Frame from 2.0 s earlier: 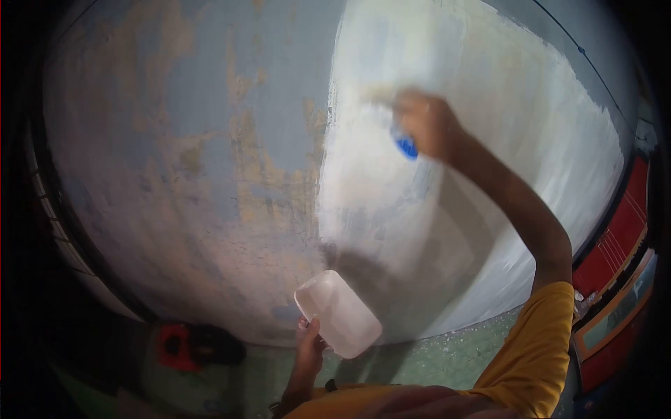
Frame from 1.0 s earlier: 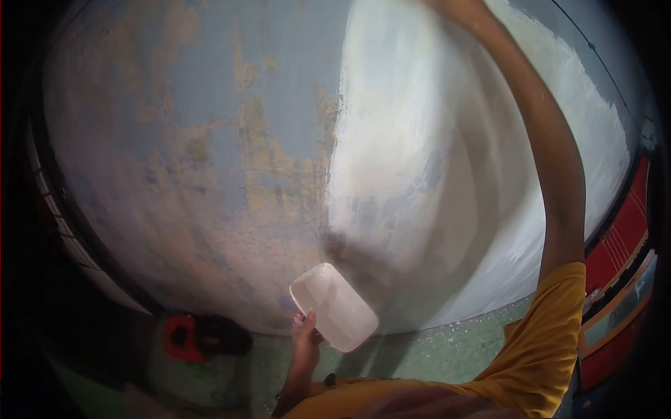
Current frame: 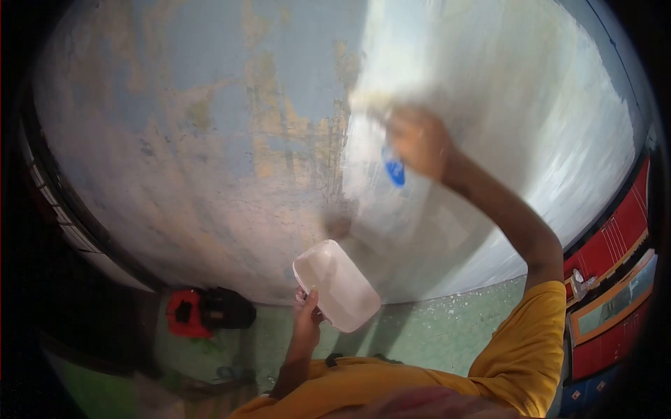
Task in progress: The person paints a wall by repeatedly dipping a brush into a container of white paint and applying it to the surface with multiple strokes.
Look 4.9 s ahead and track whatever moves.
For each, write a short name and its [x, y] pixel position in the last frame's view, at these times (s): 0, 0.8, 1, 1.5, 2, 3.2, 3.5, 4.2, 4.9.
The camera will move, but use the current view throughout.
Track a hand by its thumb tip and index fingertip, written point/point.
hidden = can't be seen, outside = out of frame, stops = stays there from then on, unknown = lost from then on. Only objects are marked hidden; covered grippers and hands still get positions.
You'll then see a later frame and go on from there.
paintbrush with blue handle: [382, 134] [399, 138] outside [404, 95] [426, 10] [473, 12] [476, 14] [423, 67] [397, 158]
rectangular plastic paint container: [337, 286] [335, 285] [339, 281] [344, 282] [342, 285] [352, 278] [367, 278] [382, 294] [339, 301]
left hand: [313, 291]/[312, 283] [310, 291]/[310, 283] [315, 287]/[314, 279] [321, 289]/[319, 281] [318, 291]/[317, 283] [329, 284]/[326, 276] [346, 286]/[341, 279] [364, 304]/[357, 299] [317, 312]/[312, 303]
right hand: [395, 138]/[371, 117] [405, 141]/[403, 129] [440, 5]/outside [409, 91]/[408, 83] [428, 14]/[438, 10] [482, 32]/[487, 26] [475, 13]/[481, 5] [434, 61]/[432, 59] [406, 156]/[395, 142]

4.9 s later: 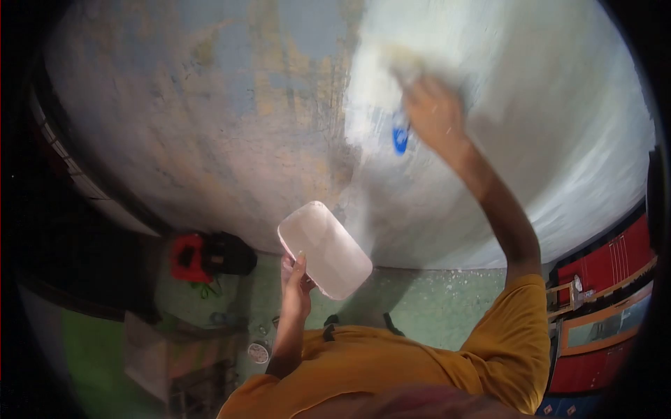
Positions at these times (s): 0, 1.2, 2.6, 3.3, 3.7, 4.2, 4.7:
paintbrush with blue handle: [403, 100] [418, 269] [536, 169] [519, 90] [545, 38] outside [527, 53]
rectangular plastic paint container: [325, 250] [374, 249] [436, 245] [429, 237] [426, 238] [429, 242] [432, 244]
left hand: [300, 258]/[298, 249] [362, 264]/[350, 242] [427, 256]/[406, 242] [418, 249]/[396, 236] [414, 251]/[395, 239] [416, 254]/[401, 240] [421, 256]/[404, 246]
right hand: [412, 99]/[401, 83] [405, 268]/[411, 260] [536, 164]/[539, 150] [527, 95]/[526, 84] unknown

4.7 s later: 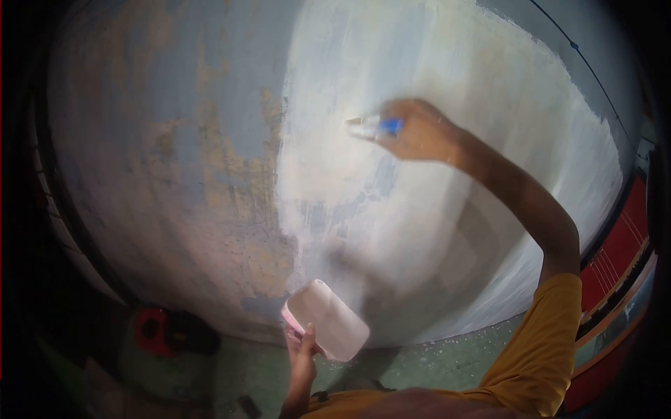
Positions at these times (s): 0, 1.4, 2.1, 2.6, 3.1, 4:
paintbrush with blue handle: [374, 127] [377, 130] [352, 208] [357, 170] [375, 137] [410, 74]
right hand: [380, 132]/[388, 127] [378, 131]/[386, 122] [365, 204]/[356, 196] [365, 166]/[355, 154] outside/[451, 1] [416, 87]/[418, 79]

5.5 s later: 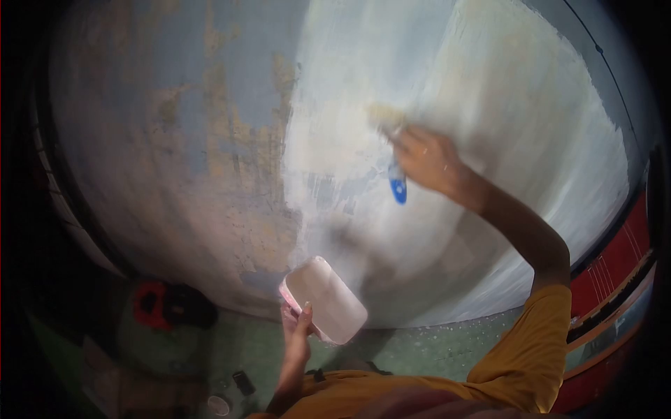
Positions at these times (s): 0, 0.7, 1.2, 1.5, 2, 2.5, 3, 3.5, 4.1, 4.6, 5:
paintbrush with blue handle: [393, 151] [380, 125] [373, 130] [369, 132] [380, 73] [388, 256] [353, 301] [359, 304] [314, 297] [314, 289] [295, 180]
rectangular plastic paint container: [324, 300] [325, 299] [326, 300] [324, 301] [322, 300] [327, 298] [318, 301] [322, 313] [257, 294] [239, 304] [240, 304]
left hand: [307, 307]/[299, 298] [307, 308]/[298, 299] [309, 310]/[298, 301] [309, 310]/[297, 302] [309, 309]/[296, 303] [312, 310]/[301, 297] [307, 312]/[298, 298] [316, 324]/[301, 307] [239, 302]/[239, 287] [217, 308]/[222, 297] [217, 308]/[223, 297]
right hand: [401, 152]/[386, 134] [391, 124]/[383, 113] outside [380, 132]/[373, 125] [384, 82]/[376, 74] [376, 259]/[374, 248] [341, 303]/[344, 297] [341, 303]/[346, 295] [319, 293]/[314, 287] [317, 288]/[316, 280] [300, 186]/[294, 169]

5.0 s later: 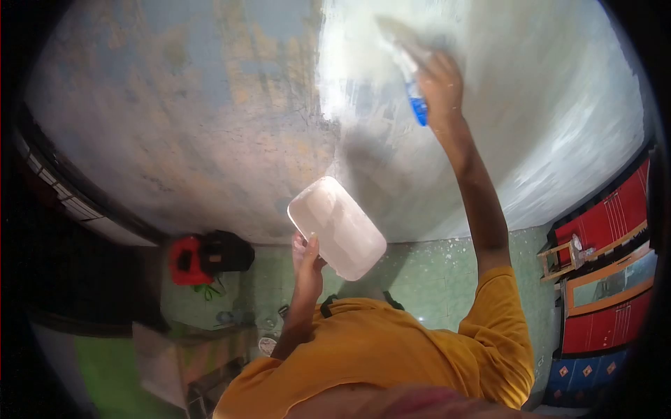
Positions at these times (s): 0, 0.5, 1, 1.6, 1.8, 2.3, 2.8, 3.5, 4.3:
paintbrush with blue handle: [409, 68] [425, 6] [374, 112] [354, 154] [375, 69] [349, 140] [376, 10] [426, 39] [406, 63]
rectangular plastic paint container: [337, 227] [326, 227] [325, 230] [318, 230] [315, 229] [314, 229] [317, 229] [317, 226] [327, 225]
left hand: [313, 239]/[309, 224] [301, 239]/[296, 226] [302, 243]/[298, 230] [295, 242]/[293, 232] [293, 242]/[291, 232] [292, 241]/[288, 230] [295, 241]/[292, 231] [294, 237]/[293, 231] [305, 234]/[300, 224]
right hand: [414, 75]/[409, 55] [421, 16]/outside [384, 120]/[370, 114] [363, 155]/[358, 149] [377, 82]/[386, 76] [358, 138]/[348, 126] [368, 10]/outside [430, 39]/[413, 14] [408, 66]/[396, 42]

